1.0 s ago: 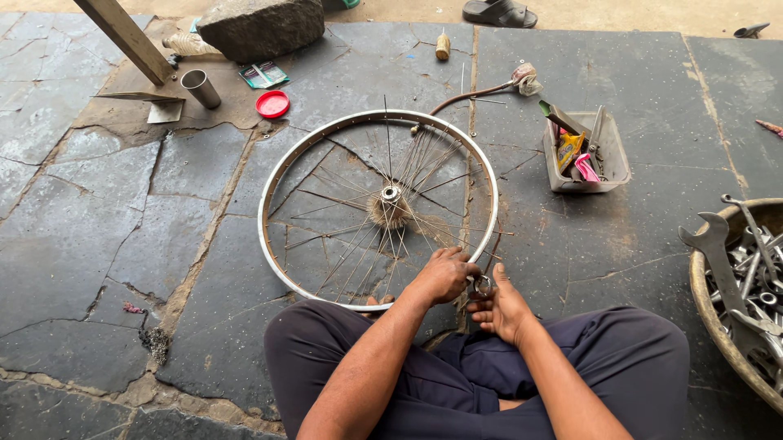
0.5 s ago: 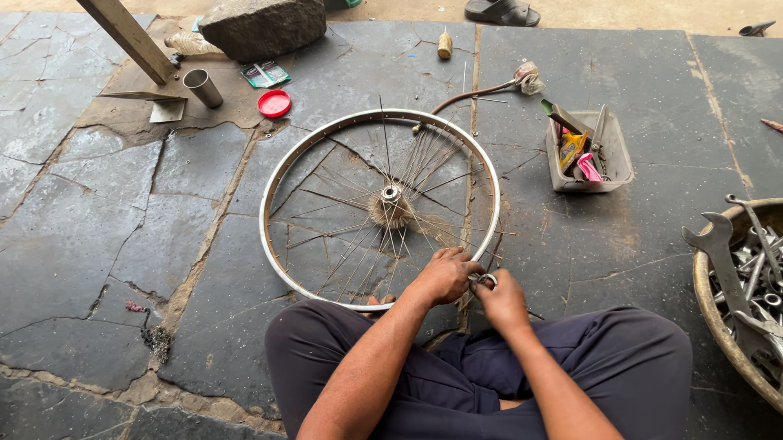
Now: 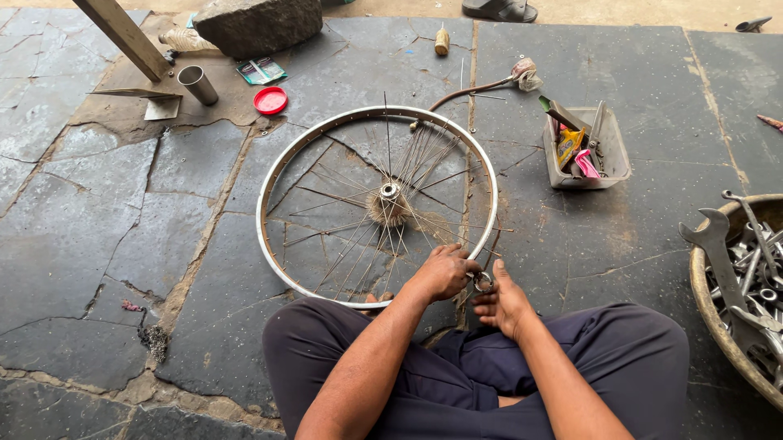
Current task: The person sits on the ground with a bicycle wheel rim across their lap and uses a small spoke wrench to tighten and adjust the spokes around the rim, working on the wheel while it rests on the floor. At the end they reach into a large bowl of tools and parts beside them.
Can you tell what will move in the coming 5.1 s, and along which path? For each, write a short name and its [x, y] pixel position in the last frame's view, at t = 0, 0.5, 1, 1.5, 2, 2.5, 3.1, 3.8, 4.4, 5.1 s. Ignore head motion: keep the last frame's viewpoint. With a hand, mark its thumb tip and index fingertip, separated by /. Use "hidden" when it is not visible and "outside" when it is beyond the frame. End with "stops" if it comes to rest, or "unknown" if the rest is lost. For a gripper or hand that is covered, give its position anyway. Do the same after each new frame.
right hand: [498, 262]/[477, 289] [483, 269]/[476, 282] [476, 282]/[485, 268] [484, 267]/[475, 288] [484, 268]/[481, 283] [482, 269]/[476, 285] [488, 269]/[479, 285] [477, 284]/[487, 277] [487, 268]/[473, 291] [488, 266]/[473, 291]

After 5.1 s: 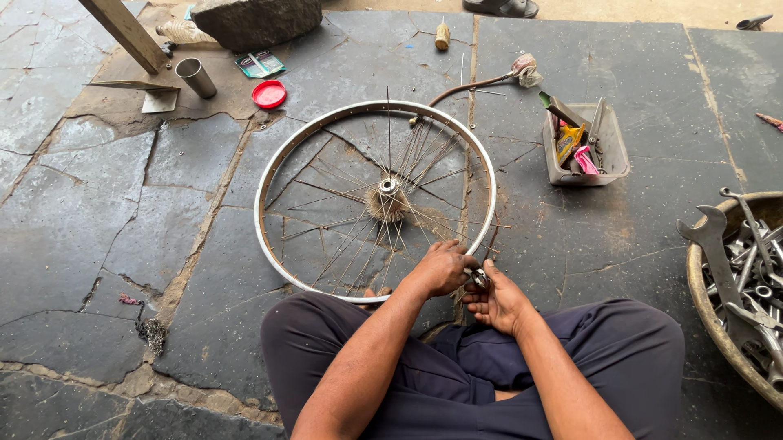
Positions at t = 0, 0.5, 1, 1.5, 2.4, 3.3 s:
right hand: [487, 262]/[471, 286] [477, 275]/[483, 275] [479, 275]/[478, 278] [488, 280]/[486, 270] [488, 260]/[472, 288] [495, 258]/[469, 290]

